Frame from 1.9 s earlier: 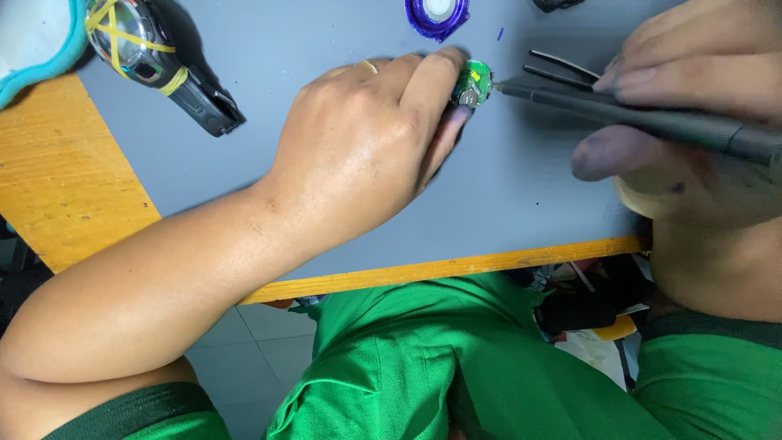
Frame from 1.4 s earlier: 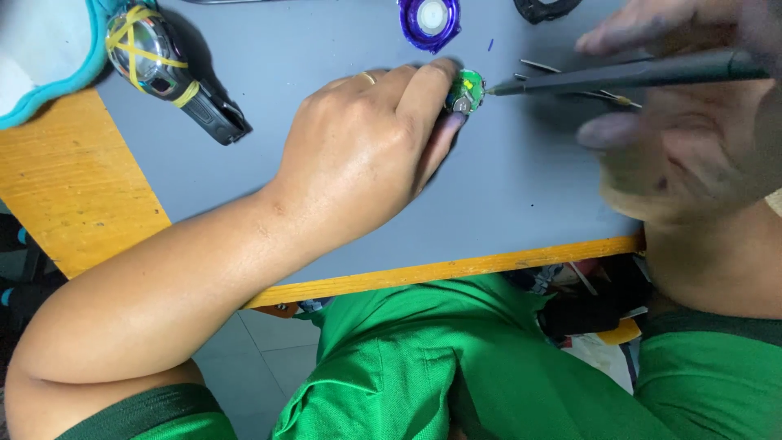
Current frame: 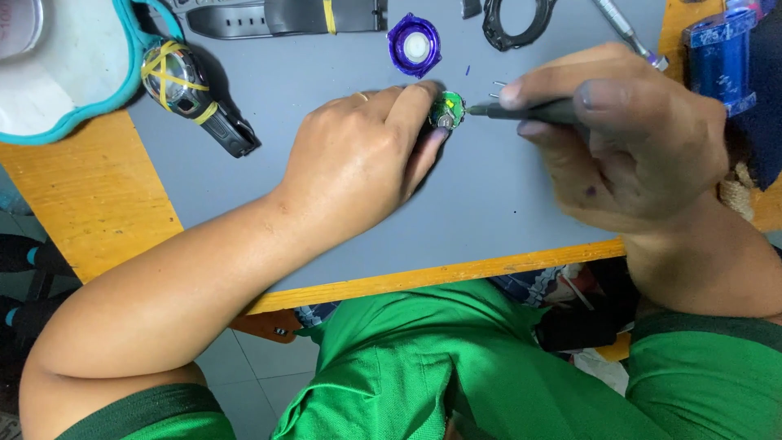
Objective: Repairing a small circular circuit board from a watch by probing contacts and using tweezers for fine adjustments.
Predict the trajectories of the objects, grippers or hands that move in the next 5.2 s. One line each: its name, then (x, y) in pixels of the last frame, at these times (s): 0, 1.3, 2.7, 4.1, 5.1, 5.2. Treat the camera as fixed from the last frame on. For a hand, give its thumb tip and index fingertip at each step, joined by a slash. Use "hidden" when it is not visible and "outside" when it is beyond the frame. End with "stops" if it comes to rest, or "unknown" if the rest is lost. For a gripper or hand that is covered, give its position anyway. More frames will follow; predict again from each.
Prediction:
black precision screwdriver: (556, 111) (582, 62) (580, 60) (581, 62) (598, 89) (562, 93)
right hand: (535, 125)/(581, 97) (553, 69)/(553, 41) (541, 78)/(539, 42) (533, 70)/(537, 51) (560, 104)/(583, 66) (534, 123)/(558, 75)

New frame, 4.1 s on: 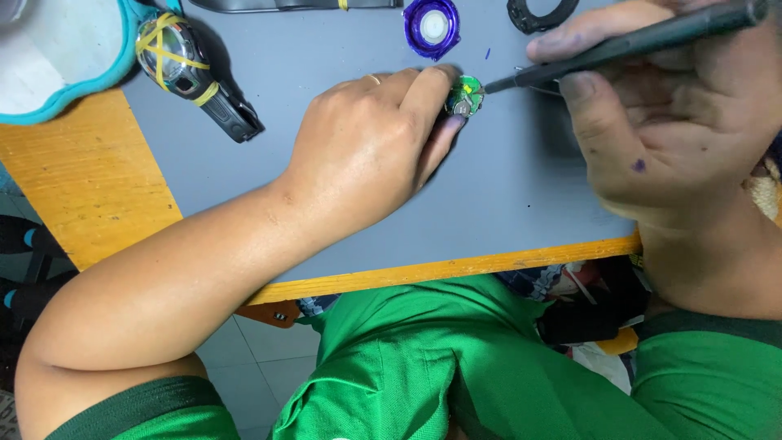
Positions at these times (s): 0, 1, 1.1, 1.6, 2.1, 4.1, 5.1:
small round green circuit board: (464, 95) (464, 97) (465, 96) (469, 96) (469, 97) (456, 109) (461, 114)
black precision screwdriver: (626, 48) (632, 79) (588, 82) (547, 98) (541, 104) hidden outside
metal tweezers: (550, 88) (550, 88) (550, 88) (521, 99) (500, 99) hidden (536, 63)
left hand: (451, 120)/(442, 85) (453, 122)/(442, 85) (453, 119)/(443, 83) (454, 119)/(449, 83) (456, 120)/(447, 85) (446, 133)/(434, 96) (463, 153)/(455, 76)
right hand: (570, 56)/(576, 34) (588, 94)/(617, 53) (555, 114)/(585, 62) (546, 117)/(556, 89) (548, 105)/(551, 95) (540, 22)/outside outside

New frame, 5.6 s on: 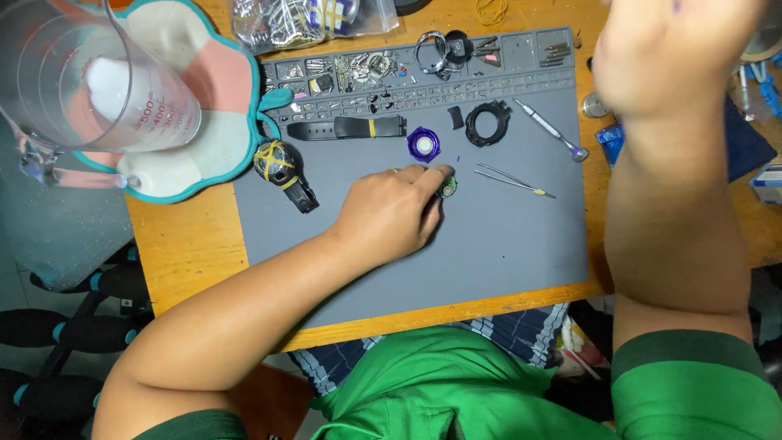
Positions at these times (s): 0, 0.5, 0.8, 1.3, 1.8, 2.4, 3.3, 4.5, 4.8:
black precision screwdriver: (582, 136) (542, 138) (520, 154) (529, 156) (529, 159) (526, 168) (511, 160) (519, 140) (520, 144)
left hand: (432, 206)/(444, 171) (448, 202)/(435, 170) (442, 196)/(442, 166) (441, 189)/(431, 168) (441, 190)/(430, 171) (440, 190)/(430, 173) (440, 190)/(430, 174) (432, 191)/(454, 172) (431, 200)/(455, 176)

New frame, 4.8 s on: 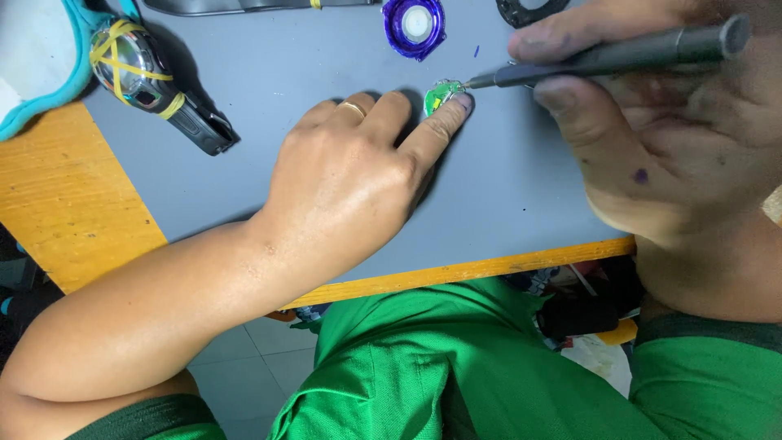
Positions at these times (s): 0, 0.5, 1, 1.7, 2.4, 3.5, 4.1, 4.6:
black precision screwdriver: (607, 59) (610, 44) (603, 43) (596, 38) (595, 61) (595, 44) (597, 67) (547, 86)
left hand: (415, 143)/(459, 99) (414, 145)/(455, 101) (411, 144)/(454, 101) (421, 146)/(454, 103) (417, 147)/(454, 102) (437, 143)/(455, 105) (437, 139)/(454, 109) (436, 132)/(412, 96)
right hand: (557, 65)/(572, 33) (565, 57)/(559, 29) (551, 64)/(561, 19) (553, 55)/(569, 14) (528, 79)/(570, 33) (527, 60)/(536, 41) (610, 50)/(602, 38) (548, 112)/(562, 80)

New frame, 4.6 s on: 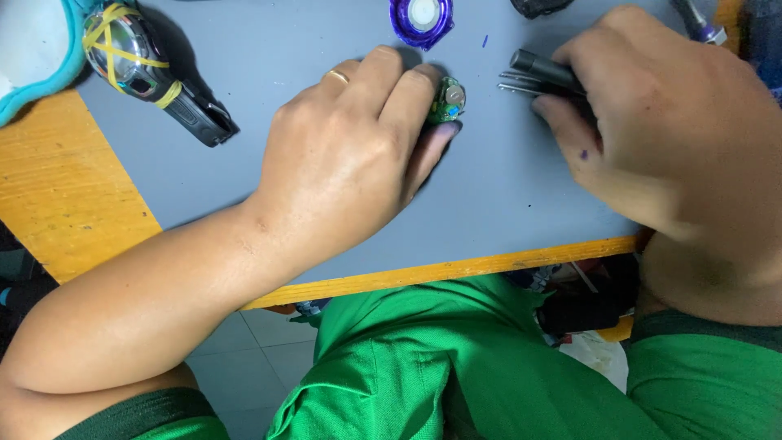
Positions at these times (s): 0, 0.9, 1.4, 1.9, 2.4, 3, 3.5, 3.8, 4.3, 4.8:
small round green circuit board: (447, 100) (451, 86) (450, 86) (450, 86) (449, 85) (450, 84) (458, 82) stops
black precision screwdriver: (560, 76) (622, 53) (618, 58) (611, 102) (570, 138) (594, 111) (611, 79) (612, 82) (614, 87) (618, 75)
metal tweezers: (544, 87) (534, 110) stops
left hand: (445, 121)/(421, 83) (421, 123)/(451, 83) (424, 121)/(451, 80) (425, 118)/(448, 83) (426, 119)/(449, 80) (429, 123)/(451, 80) (434, 125)/(459, 76) stops
right hand: (560, 103)/(576, 70) (595, 61)/(584, 32) (599, 65)/(589, 34) (561, 112)/(559, 73) (512, 163)/(533, 95) (518, 119)/(571, 62) (520, 100)/(566, 45) (551, 106)/(544, 48) (533, 126)/(569, 49) (534, 100)/(567, 47)

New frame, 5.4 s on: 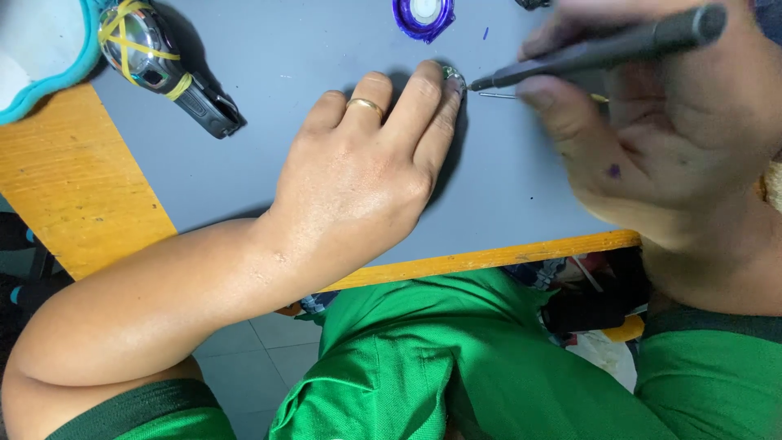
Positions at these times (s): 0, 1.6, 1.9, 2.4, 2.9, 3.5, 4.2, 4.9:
small round green circuit board: (451, 79) (429, 86) (429, 105) (429, 105) (429, 105) (426, 96) stops
black precision screwdriver: (596, 54) hidden hidden hidden hidden (580, 36) (579, 47) (579, 70)
left hand: (423, 122)/(451, 76) (447, 130)/(434, 87) (410, 75)/(423, 5) (407, 39)/outside (394, 53)/outside (436, 140)/(437, 92) (400, 138)/(443, 91) (398, 141)/(443, 91)

